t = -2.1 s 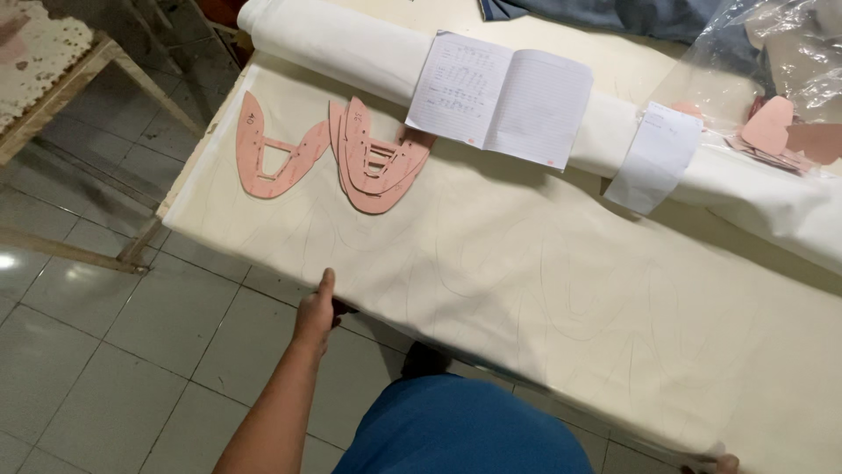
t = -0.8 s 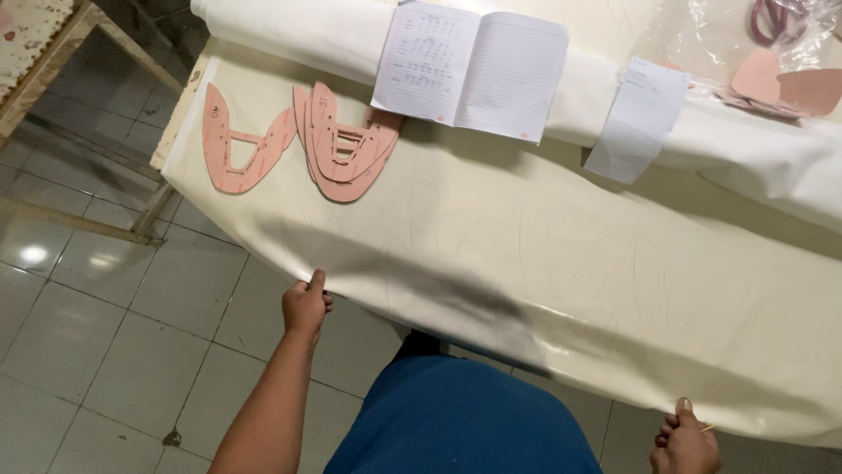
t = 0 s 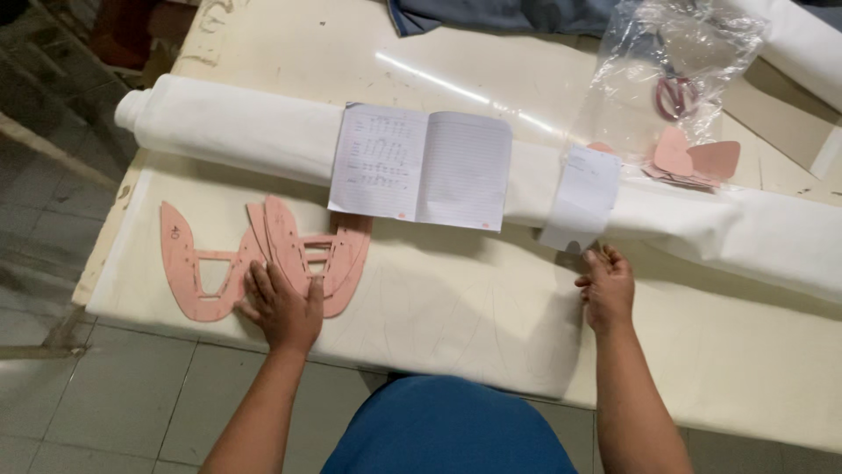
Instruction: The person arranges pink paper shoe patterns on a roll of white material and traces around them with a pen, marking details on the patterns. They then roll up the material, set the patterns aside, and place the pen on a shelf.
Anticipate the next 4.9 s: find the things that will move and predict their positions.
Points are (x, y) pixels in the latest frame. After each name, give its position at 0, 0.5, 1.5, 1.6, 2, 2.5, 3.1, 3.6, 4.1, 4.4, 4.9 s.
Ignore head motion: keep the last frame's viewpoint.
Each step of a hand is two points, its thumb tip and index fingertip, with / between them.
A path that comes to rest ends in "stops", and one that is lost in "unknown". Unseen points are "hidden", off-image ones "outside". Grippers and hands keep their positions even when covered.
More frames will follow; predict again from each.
folded white paper slip: (581, 199) (581, 199) (564, 208) (563, 205) (435, 188) (323, 189) (429, 122) (419, 134) (410, 145) stops
clear plastic bag with pink patterns: (671, 92) (671, 92) (621, 29) (616, 24) (616, 24) (616, 24) (616, 24) (616, 24) (554, 71) (616, 246) (609, 210)
small heart-shaped pink pattern: (672, 150) (672, 150) (672, 150) (672, 150) (706, 115) (641, 73) (585, 122) (585, 115) (686, 174) (667, 204) (640, 248)
small rounded pink pattern: (714, 159) (714, 159) (714, 159) (714, 159) (714, 159) (714, 159) (579, 101) (611, 103) (687, 171) (670, 201) (643, 244)
thin yellow pen: (603, 250) (670, 224) (706, 177) (709, 174) (720, 159) (644, 105) hidden hidden hidden hidden hidden
left hand: (322, 272)/(263, 252) (350, 309)/(320, 270) (497, 278)/(517, 259) (501, 273)/(512, 258) (361, 228)/(348, 205) (314, 245)/(310, 240) (402, 146)/(365, 92) outside (537, 144)/(551, 134) (514, 181)/(530, 159) (623, 281)/(638, 239)
right hand: (588, 247)/(601, 240) (645, 217)/(652, 216) unknown

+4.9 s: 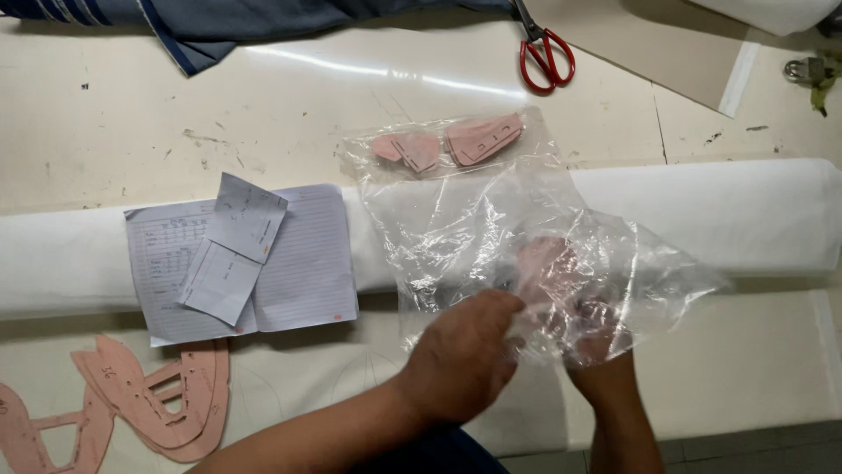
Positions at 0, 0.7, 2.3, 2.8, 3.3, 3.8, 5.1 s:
roll of white material: (421, 244) (421, 244) (421, 244) (421, 244) (338, 200) (310, 142) (369, 68)
open lined notebook: (247, 266) (247, 266) (247, 266) (238, 273) (235, 327) (262, 325) (233, 109)
folded white paper slip: (233, 248) (233, 248) (233, 248) (224, 244) (191, 297) (218, 305) (200, 113)
clear plastic bag with pink patterns: (507, 230) (500, 209) hidden outside stops
small heart-shaped pink pattern: (546, 270) (547, 307) hidden hidden hidden hidden hidden
small rounded pink pattern: (546, 270) (551, 388) hidden hidden hidden hidden hidden
thin yellow pen: hidden hidden hidden (372, 197) (356, 187) (340, 177) (414, 113)
left hand: (509, 353)/(518, 299) (498, 267)/(503, 248) (262, 349)/(269, 352) (252, 302)/(251, 291) (206, 354)/(219, 324) (220, 363)/(230, 335) (248, 157)/(197, 176)
right hand: (569, 321)/(586, 291) (570, 306)/(563, 286) unknown

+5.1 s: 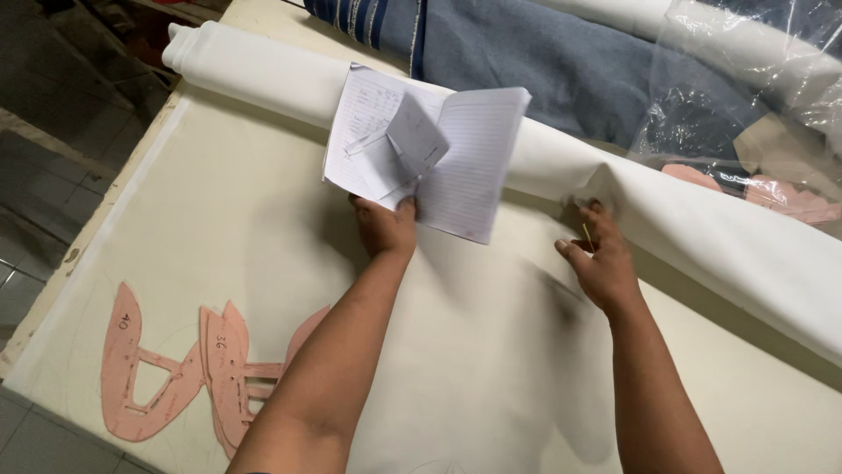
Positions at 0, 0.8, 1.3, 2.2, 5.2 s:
roll of white material: (546, 161) (600, 152) stops
open lined notebook: (424, 151) (443, 148) (443, 148) (443, 148) hidden
folded white paper slip: (399, 145) (424, 136) (424, 136) (424, 136) hidden
thin yellow pen: (587, 234) (556, 365) (537, 445) hidden hidden
left hand: (413, 196)/(362, 191) (306, 423)/(271, 388) (304, 376)/(280, 337) outside/(561, 467) unknown
right hand: (566, 242)/(588, 208) (562, 425)/(559, 410) (523, 459)/(536, 434) outside outside

